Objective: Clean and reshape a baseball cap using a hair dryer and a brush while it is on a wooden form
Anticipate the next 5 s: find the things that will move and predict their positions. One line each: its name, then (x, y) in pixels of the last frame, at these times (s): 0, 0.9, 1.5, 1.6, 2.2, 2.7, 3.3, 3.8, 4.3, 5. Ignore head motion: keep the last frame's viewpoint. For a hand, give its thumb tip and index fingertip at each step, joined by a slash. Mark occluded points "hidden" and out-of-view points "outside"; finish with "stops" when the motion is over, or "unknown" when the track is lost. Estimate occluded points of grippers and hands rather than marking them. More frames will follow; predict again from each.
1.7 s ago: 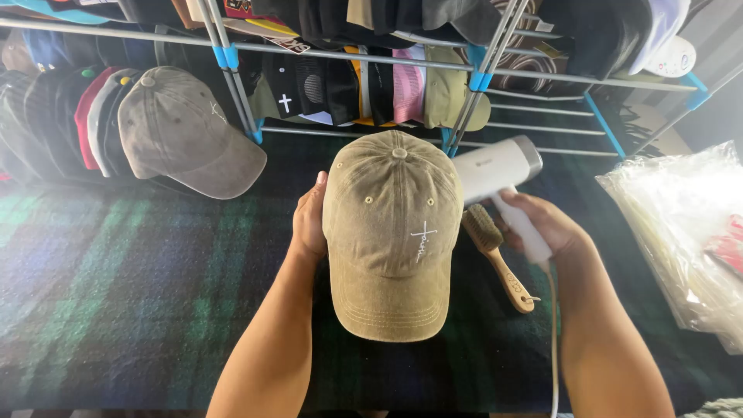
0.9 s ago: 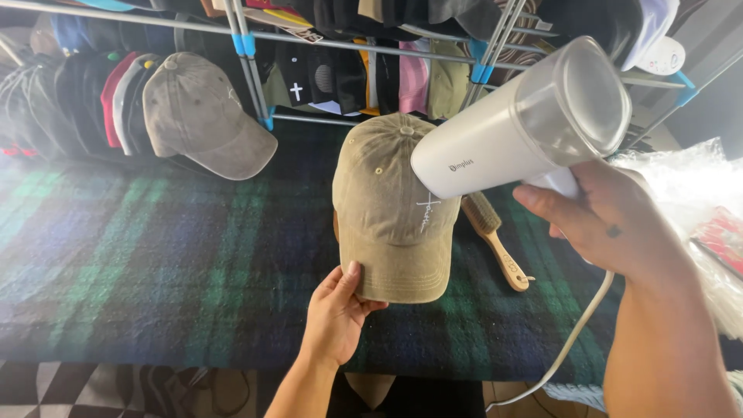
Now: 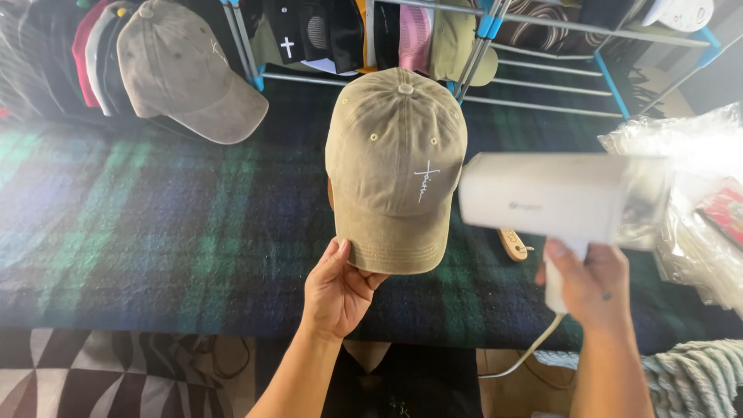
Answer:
khaki baseball cap with white embroidery: (395, 172) (384, 157) (382, 148) (379, 141) (390, 169) (389, 166) (387, 156) (378, 172) (377, 172) (395, 158)
white handheld dryer/steamer: (562, 202) (435, 264) (250, 191) (246, 175) (535, 248) (503, 261) (284, 221) (541, 195) (487, 211) (405, 271)
left hand: (347, 243)/(354, 232) (324, 238)/(353, 223) (287, 248)/(348, 225) (287, 247)/(347, 223) (331, 239)/(362, 219) (326, 239)/(360, 218) (306, 251)/(356, 222) (273, 149)/(273, 122) (342, 72)/(368, 97) (338, 71)/(375, 100)
right hand: (551, 240)/(542, 250) (458, 319)/(476, 305) (297, 229)/(309, 193) (300, 218)/(303, 171) (529, 285)/(540, 250) (507, 300)/(522, 248) (334, 256)/(331, 194) (519, 250)/(553, 166) (541, 261)/(559, 271) (452, 294)/(445, 241)

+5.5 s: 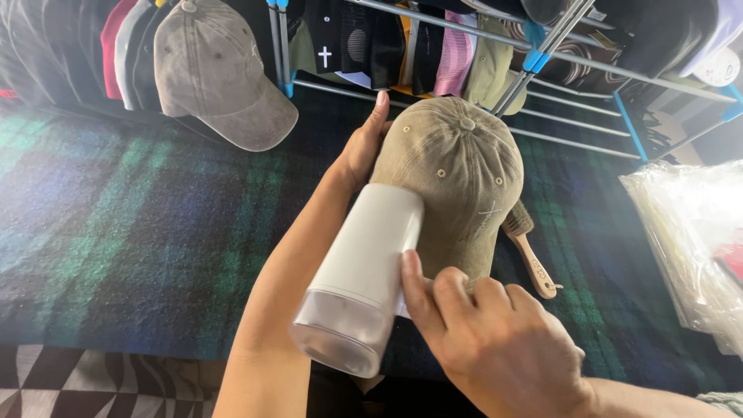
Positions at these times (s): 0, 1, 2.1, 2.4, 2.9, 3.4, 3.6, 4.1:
khaki baseball cap with white embroidery: (450, 188) (437, 191) (440, 199) (435, 194) (436, 198) stops
white handheld dryer/steamer: (362, 276) (525, 304) (582, 312) (540, 307) (583, 273) (611, 182) (639, 208) (605, 127)
left hand: (385, 91)/(393, 144) (386, 95)/(423, 132) (387, 96)/(391, 147) (381, 97)/(393, 149) (384, 97)/(392, 148) (376, 101)/(389, 149) (388, 99)/(407, 134) (399, 100)/(414, 133)
right hand: (444, 290)/(408, 251) (574, 314)/(557, 284) (522, 352)/(510, 337) (481, 349)/(473, 333) (530, 306)/(523, 300) (576, 226)/(581, 223) (610, 258)/(604, 322) (591, 158)/(579, 166)

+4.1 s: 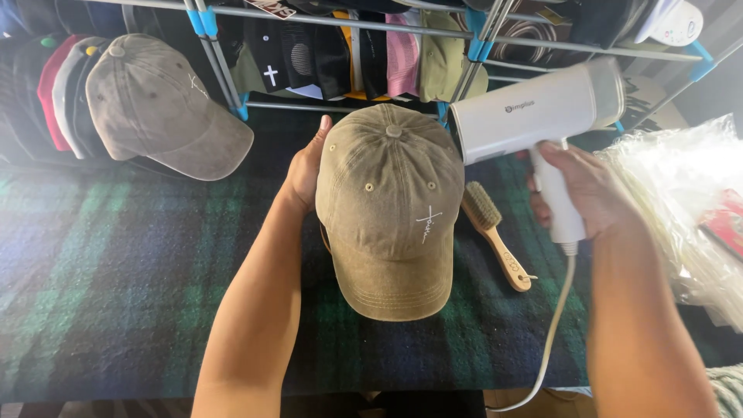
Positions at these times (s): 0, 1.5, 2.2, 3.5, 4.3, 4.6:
khaki baseball cap with white embroidery: (390, 211) (390, 204) (397, 188) (422, 261) (427, 301) (433, 353)
white handheld dryer/steamer: (539, 116) (561, 201) stops
left hand: (328, 116)/(358, 144) (307, 173)/(316, 178) (310, 155)/(311, 150) (349, 356)/(330, 264) (343, 337)/(363, 287) (355, 356)/(393, 315)
right hand: (539, 147)/(532, 154) (511, 197)/(517, 175) (470, 161)/(475, 137) (514, 251)/(524, 213) (500, 299)/(487, 269) (500, 323)/(461, 319)

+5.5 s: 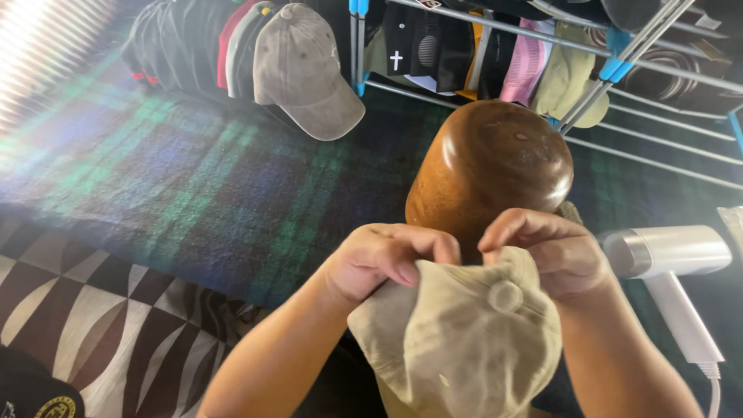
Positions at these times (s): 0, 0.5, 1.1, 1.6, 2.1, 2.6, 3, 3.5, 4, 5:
khaki baseball cap with white embroidery: (464, 337) (338, 284) (301, 230) (303, 226) (300, 230) (301, 230) (300, 190) (309, 71) (321, 69) (329, 71)
left hand: (407, 276)/(441, 284) (270, 222)/(303, 207) (237, 188)/(242, 177) (245, 201)/(243, 194) (240, 217)/(252, 202) (245, 215)/(259, 192) (234, 167)/(251, 155) (259, 81)/(265, 80) (267, 60)/(282, 62) outside/(314, 10)
right hand: (523, 263)/(491, 245) (383, 207)/(369, 204) (344, 180)/(324, 169) (334, 177)/(333, 161) (342, 185)/(330, 160) (341, 184)/(322, 162) (341, 126)/(323, 131) outside outside (377, 99)/(381, 90)

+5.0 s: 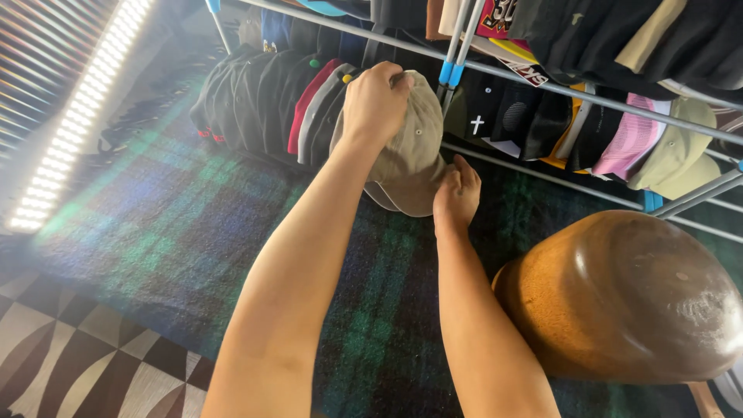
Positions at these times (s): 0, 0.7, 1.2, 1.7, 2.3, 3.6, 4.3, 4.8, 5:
khaki baseball cap with white embroidery: (409, 142) (392, 137) (388, 137) (395, 140) (394, 141) hidden hidden (434, 169) (434, 169)
left hand: (405, 77)/(405, 85) (342, 117)/(343, 113) (332, 117)/(329, 120) (304, 123)/(299, 121) (351, 164)/(345, 165) outside outside outside outside
right hand: (457, 170)/(458, 155) (394, 202)/(433, 153) (394, 211)/(429, 157) (412, 212)/(448, 165) (400, 215)/(432, 172) outside outside outside outside

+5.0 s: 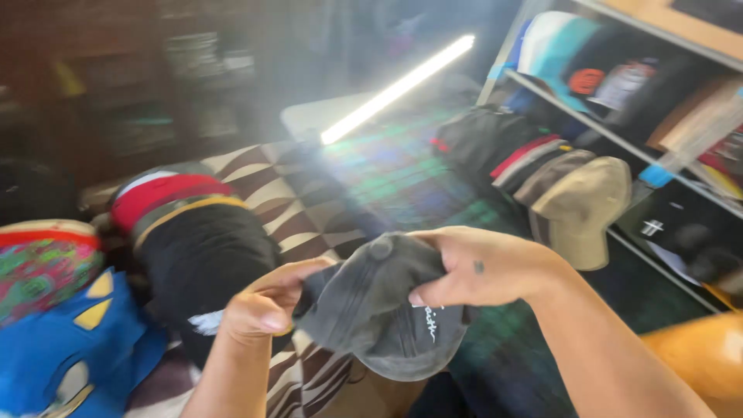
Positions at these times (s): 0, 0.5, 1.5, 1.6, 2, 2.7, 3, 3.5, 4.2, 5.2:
charcoal baseball cap with white embroidery: (389, 304) outside outside outside (715, 332) (726, 341) (695, 344) (727, 346) (715, 343) (722, 346)
left hand: (279, 321)/(327, 266) outside/(585, 393) outside outside (707, 246)/(722, 240) (630, 312)/(618, 296) (604, 326)/(602, 310) outside (682, 258)/(686, 254) (699, 247)/(717, 248)
right hand: (419, 297)/(393, 283) outside/(654, 324) outside outside outside outside outside outside outside outside

